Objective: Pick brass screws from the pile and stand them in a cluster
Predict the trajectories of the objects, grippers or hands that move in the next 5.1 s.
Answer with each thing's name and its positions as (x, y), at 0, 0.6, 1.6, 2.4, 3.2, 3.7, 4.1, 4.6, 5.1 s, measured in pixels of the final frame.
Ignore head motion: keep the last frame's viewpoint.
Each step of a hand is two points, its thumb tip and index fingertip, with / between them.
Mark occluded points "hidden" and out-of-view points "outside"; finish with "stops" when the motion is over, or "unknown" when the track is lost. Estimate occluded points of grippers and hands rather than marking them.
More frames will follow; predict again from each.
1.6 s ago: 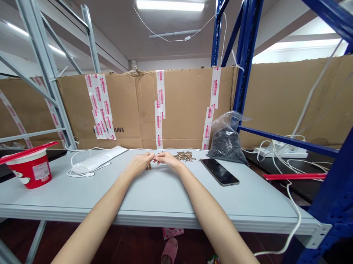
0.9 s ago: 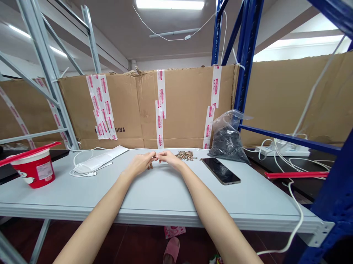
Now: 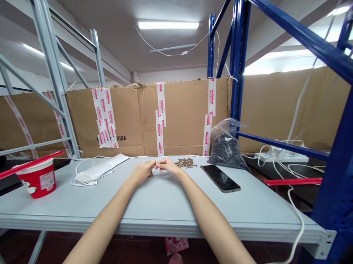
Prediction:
brass screw: (156, 164) (155, 164) (155, 163) (145, 170) (146, 172) stops
left hand: (154, 166)/(154, 169) (154, 165)/(154, 168) (148, 166)/(154, 164) (147, 166)/(146, 168) (145, 174)/(145, 176) (146, 174)/(145, 175) (142, 174)/(141, 175) (144, 180)/(139, 179) (146, 177)/(139, 178)
right hand: (155, 165)/(155, 168) (154, 165)/(154, 167) (156, 163)/(155, 165) (170, 166)/(167, 168) (168, 168)/(166, 171) (167, 169)/(165, 171) (168, 169)/(165, 171) (167, 170)/(165, 171) (160, 173)/(162, 172)

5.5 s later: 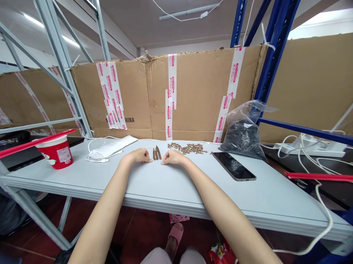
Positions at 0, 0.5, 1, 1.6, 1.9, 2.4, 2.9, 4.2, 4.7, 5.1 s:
left hand: (153, 162)/(146, 161) (155, 162)/(150, 161) (156, 163)/(150, 163) (151, 162)/(146, 159) (146, 154)/(145, 153) (148, 151)/(148, 152) (146, 151)/(147, 150) (160, 148)/(165, 145) (159, 147)/(161, 147) (162, 149)/(162, 147)
right hand: (162, 165)/(164, 163) (164, 162)/(162, 162) (160, 165)/(157, 165) (158, 164)/(158, 164) (158, 164)/(158, 165) (159, 165)/(157, 165) (179, 152)/(178, 150) (164, 146)/(166, 141) (165, 145)/(170, 143) (166, 146)/(171, 143)

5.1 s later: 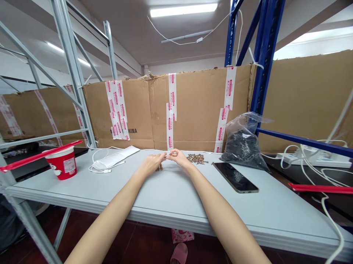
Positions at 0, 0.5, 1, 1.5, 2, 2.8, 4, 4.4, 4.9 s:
brass screw: (166, 155) (166, 157) (165, 154) (164, 153) (162, 151) (159, 150) (159, 152) (163, 154) (162, 153)
left hand: (163, 160)/(163, 158) (163, 161)/(162, 161) (164, 159)/(163, 155) (162, 157)/(162, 155) (160, 153)/(159, 152) (159, 150)/(158, 152) (158, 153)/(156, 154) (156, 156)/(161, 154) (157, 155)/(158, 156)
right hand: (166, 157)/(171, 154) (166, 158)/(172, 154) (166, 154)/(174, 150) (166, 154)/(173, 151) (163, 150)/(172, 147) (161, 150)/(170, 146) (160, 154)/(159, 153) (163, 155)/(162, 155) (162, 154)/(162, 154)

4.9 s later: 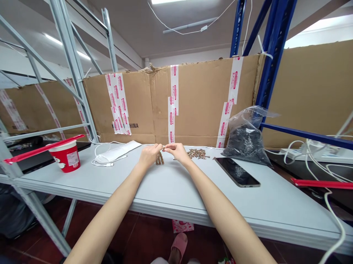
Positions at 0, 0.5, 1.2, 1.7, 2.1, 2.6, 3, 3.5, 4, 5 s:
brass screw: (163, 147) (164, 149) (162, 150) (162, 151) (168, 150) (153, 147) (154, 154) (155, 155) (154, 154) (165, 147)
left hand: (159, 149)/(159, 150) (152, 145)/(151, 148) (153, 153)/(153, 155) (151, 146)/(154, 145) (167, 151)/(169, 151) (154, 146)/(153, 148) (154, 152)/(153, 154) (156, 153)/(155, 155) (155, 152)/(154, 154) (164, 150)/(165, 149)
right hand: (164, 148)/(163, 149) (166, 149)/(166, 148) (164, 151)/(163, 150) (164, 152)/(164, 151) (169, 150)/(168, 151) (173, 161)/(174, 159) unknown

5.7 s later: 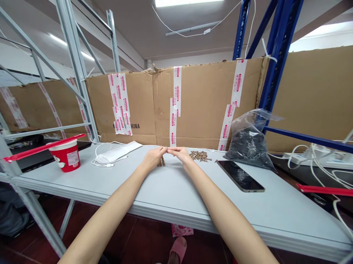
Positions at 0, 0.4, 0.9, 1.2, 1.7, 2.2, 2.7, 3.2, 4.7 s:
brass screw: (167, 150) (166, 151) (167, 150) (167, 150) (166, 150) (165, 150) (167, 150) (163, 148) (154, 155)
left hand: (163, 153)/(167, 151) (167, 153)/(166, 152) (167, 154)/(167, 151) (166, 154)/(167, 152) (164, 154)/(165, 153) (165, 152)/(162, 154) (164, 153)/(165, 153) (163, 148)/(162, 151) (154, 152)/(152, 152)

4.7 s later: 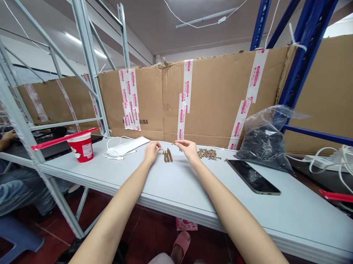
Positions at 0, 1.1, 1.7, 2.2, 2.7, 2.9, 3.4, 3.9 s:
brass screw: (162, 150) (163, 152) (166, 145) (174, 148) (164, 148) (162, 150) stops
left hand: (161, 147)/(160, 148) (158, 151)/(163, 151) (167, 145)/(168, 142) (174, 148)/(175, 148) (165, 147)/(163, 147) (162, 148)/(162, 150) (164, 150)/(162, 151) (164, 151)/(163, 152)
right hand: (175, 143)/(175, 142) (179, 142)/(178, 141) (178, 147)/(176, 146) (178, 147)/(175, 149) (193, 156)/(192, 156) (194, 156)/(191, 156) (190, 156)/(188, 158) (188, 156)/(185, 158)

